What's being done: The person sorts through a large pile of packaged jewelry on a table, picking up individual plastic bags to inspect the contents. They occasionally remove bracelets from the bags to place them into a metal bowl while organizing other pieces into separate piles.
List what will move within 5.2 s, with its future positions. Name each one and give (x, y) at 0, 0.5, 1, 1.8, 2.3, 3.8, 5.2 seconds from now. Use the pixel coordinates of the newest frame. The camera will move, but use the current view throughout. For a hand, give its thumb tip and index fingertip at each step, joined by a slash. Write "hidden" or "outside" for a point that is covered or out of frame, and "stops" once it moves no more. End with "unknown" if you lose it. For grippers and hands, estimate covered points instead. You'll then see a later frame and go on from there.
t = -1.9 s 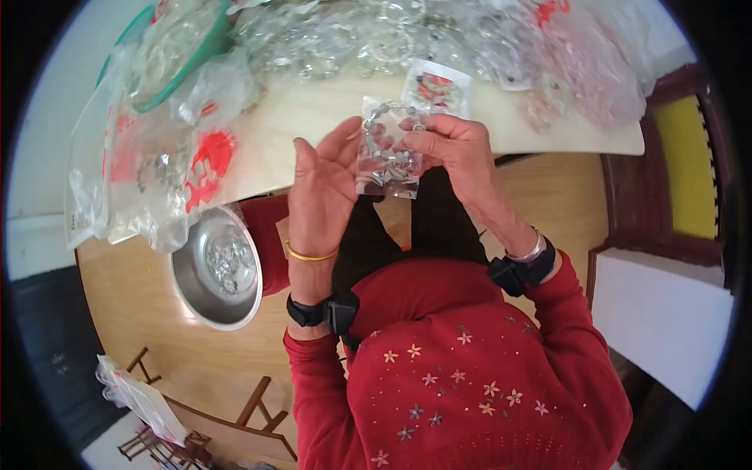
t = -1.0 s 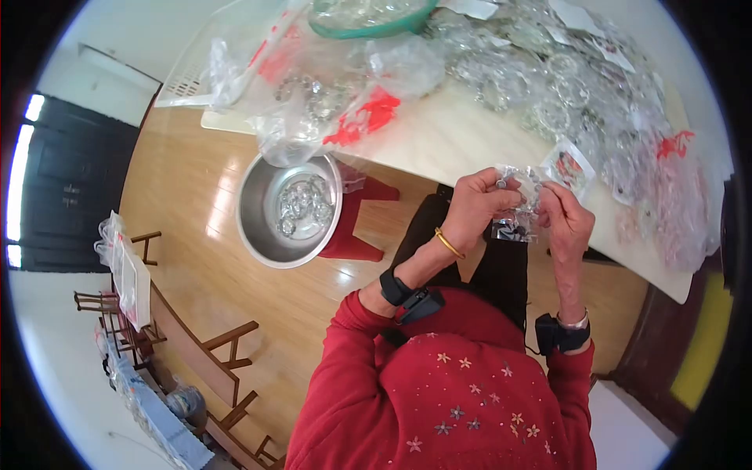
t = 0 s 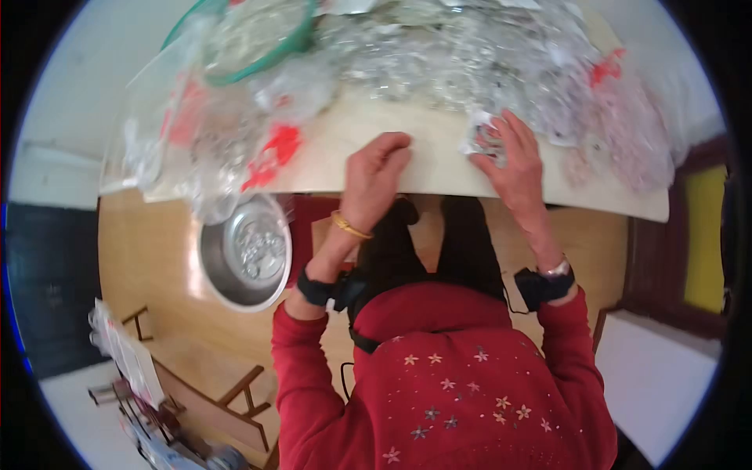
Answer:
white packet with red and green beads: (488, 136) (485, 144) (505, 126) (504, 127) (507, 127) (513, 127) hidden
bagged clear bead bracelet: hidden (406, 75) (400, 74) (421, 76) (415, 85) hidden hidden
left hand: (404, 153)/(408, 143) (439, 146)/(438, 133) (408, 86)/(407, 70) (394, 87)/(407, 89) (424, 54)/(416, 38) (474, 74)/(468, 52) (404, 125)/(403, 116)
right hand: (480, 155)/(496, 120) (488, 155)/(511, 116) (509, 141)/(505, 125) (506, 142)/(503, 128) (502, 146)/(504, 127) (513, 145)/(513, 131) unknown

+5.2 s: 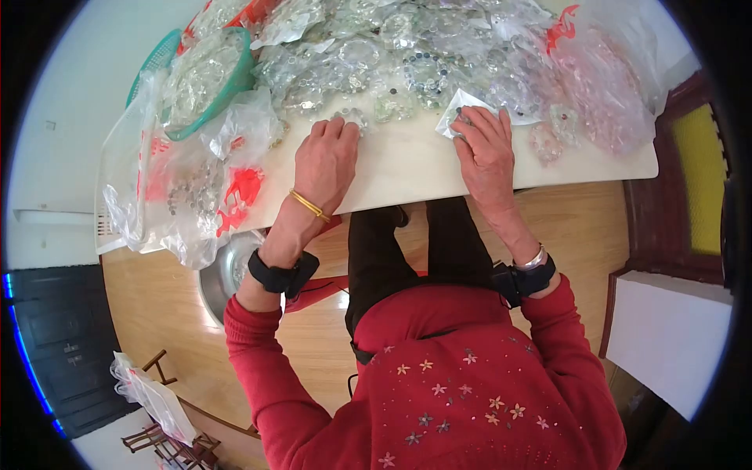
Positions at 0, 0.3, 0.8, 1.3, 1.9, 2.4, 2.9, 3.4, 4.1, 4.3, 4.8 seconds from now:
white packet with yellow-green beads: hidden hidden (288, 26) (288, 26) (288, 26) (288, 26) (288, 26) hidden hidden hidden (334, 36)
left hand: (352, 143)/(349, 135) (352, 121)/(352, 104) (300, 65)/(283, 56) (298, 11)/(301, 18) (280, 77)/(268, 74) (277, 37)/(278, 40) (295, 43)/(289, 53) (308, 42)/(292, 53) (314, 21)/(309, 25) (303, 16)/(301, 14) (266, 36)/(262, 28)

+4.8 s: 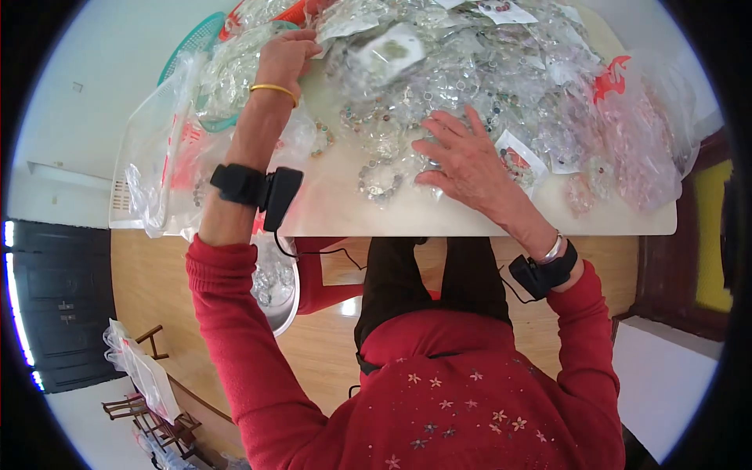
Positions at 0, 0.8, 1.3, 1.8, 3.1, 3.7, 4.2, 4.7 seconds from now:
white packet with yellow-green beads: (391, 52) (408, 57) (408, 57) (408, 57) hidden hidden hidden hidden
bagged clear and dark bead bracelet: hidden hidden (387, 114) (397, 103) (394, 4) outside hidden hidden
bagged pale lilac bracelet: hidden hidden hidden hidden hidden hidden (373, 53) (405, 38)
left hand: (322, 40)/(318, 30) (333, 165)/(327, 141) (320, 155)/(312, 134) (316, 154)/(311, 137) unknown
right hand: (425, 178)/(423, 146) (379, 137)/(374, 119) (407, 123)/(399, 101) (423, 97)/(421, 82) (406, 13)/(405, 8) outside (387, 46)/(383, 33) (406, 25)/(405, 19)

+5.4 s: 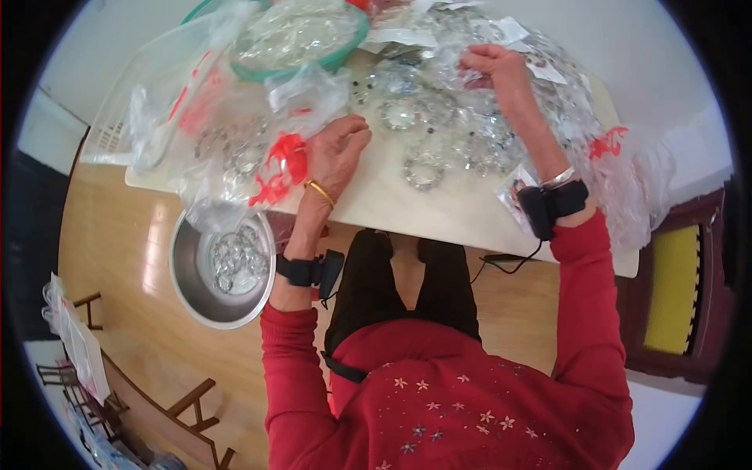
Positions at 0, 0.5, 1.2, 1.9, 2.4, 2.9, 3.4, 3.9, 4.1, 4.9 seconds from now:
bagged pale lilac bracelet: (456, 67) (419, 168) (488, 189) (511, 169) (638, 174) (633, 178) hidden hidden hidden hidden
left hand: (364, 132)/(364, 126) (417, 171)/(420, 163) (470, 190)/(473, 176) (455, 183)/(455, 163) (429, 187)/(433, 178) (436, 190)/(440, 180) (441, 194)/(441, 181) (443, 192)/(451, 180) (440, 198)/(445, 182) (424, 207)/(432, 188)
right hand: (481, 54)/(476, 50) (437, 162)/(435, 155) (512, 177)/(499, 173) (530, 181)/(520, 180) (645, 197)/(647, 189) (634, 198)/(635, 192) (613, 218)/(612, 212) (610, 178)/(604, 166) (618, 162)/(611, 153) (516, 209)/(521, 189)

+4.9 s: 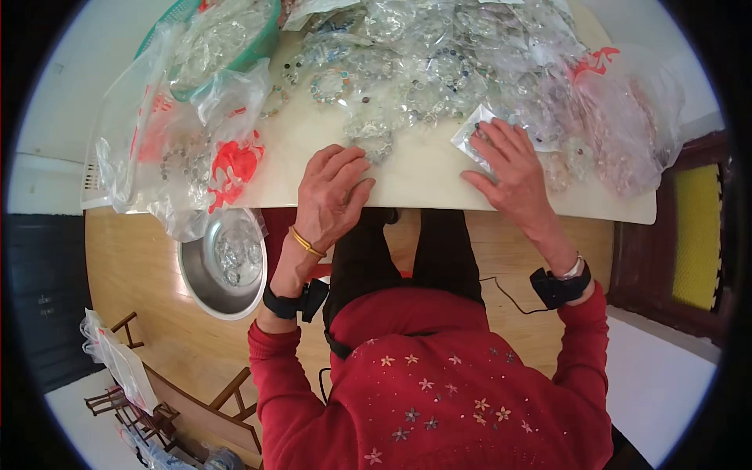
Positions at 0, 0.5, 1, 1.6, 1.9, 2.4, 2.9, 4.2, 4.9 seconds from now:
white packet with red and green beads: (482, 135) (485, 119) (483, 120) (484, 125) (484, 126) (487, 139) stops
bagged grey-green bead bracelet: (370, 141) (337, 111) (314, 101) hidden hidden hidden hidden hidden hidden
bagged dark bead bracelet: hidden hidden hidden hidden (423, 110) (423, 110) (405, 95) (326, 178) hidden
left hand: (365, 184)/(366, 163) (350, 143)/(352, 123) (331, 120)/(329, 114) (304, 142)/(290, 128) (342, 133)/(337, 126) (396, 125)/(387, 116) (405, 105)/(399, 94) (289, 196)/(303, 190) (312, 184)/(324, 169)
right hand: (480, 163)/(480, 139) (483, 139)/(482, 117) (486, 140)/(484, 118) (480, 136)/(475, 114) (485, 139)/(483, 117) (488, 147)/(491, 140) (497, 136)/(499, 131) (364, 135)/(366, 147) (371, 127)/(371, 127)

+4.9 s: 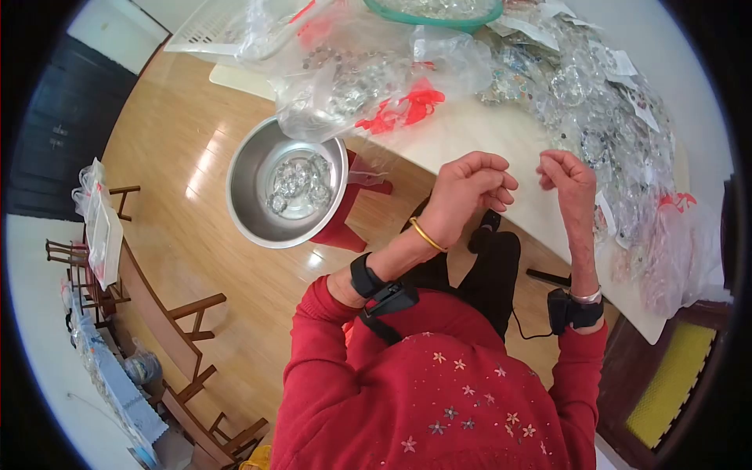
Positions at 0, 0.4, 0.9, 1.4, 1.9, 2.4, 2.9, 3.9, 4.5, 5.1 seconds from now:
bagged grey and white bead bracelet: hidden hidden hidden (577, 142) (547, 162) hidden hidden hidden hidden hidden
clear plastic bag with red print: (370, 88) (370, 88) (370, 88) (370, 88) (370, 88) (370, 88) (370, 88) (407, 73) (395, 68) (388, 72)
white rectangular plastic basket: (241, 26) (241, 26) (241, 26) (241, 26) (241, 26) (241, 26) (241, 26) (241, 26) (241, 26) (263, 10)
left hand: (494, 170)/(505, 165) (519, 173)/(529, 162) (518, 171)/(525, 164) (521, 161)/(523, 153) (533, 165)/(533, 166) (418, 95)/(420, 86) (300, 123)/(259, 113) (395, 56)/(385, 28) (352, 94)/(335, 60) (281, 45)/(275, 38)
right hand: (544, 157)/(540, 156) (541, 146)/(548, 124) (550, 127)/(559, 116) (600, 131)/(587, 122) (570, 137)/(550, 137) (565, 155)/(553, 156) (522, 100)/(534, 80) (428, 56)/(456, 19) (441, 65)/(448, 73) (433, 68)/(432, 67)

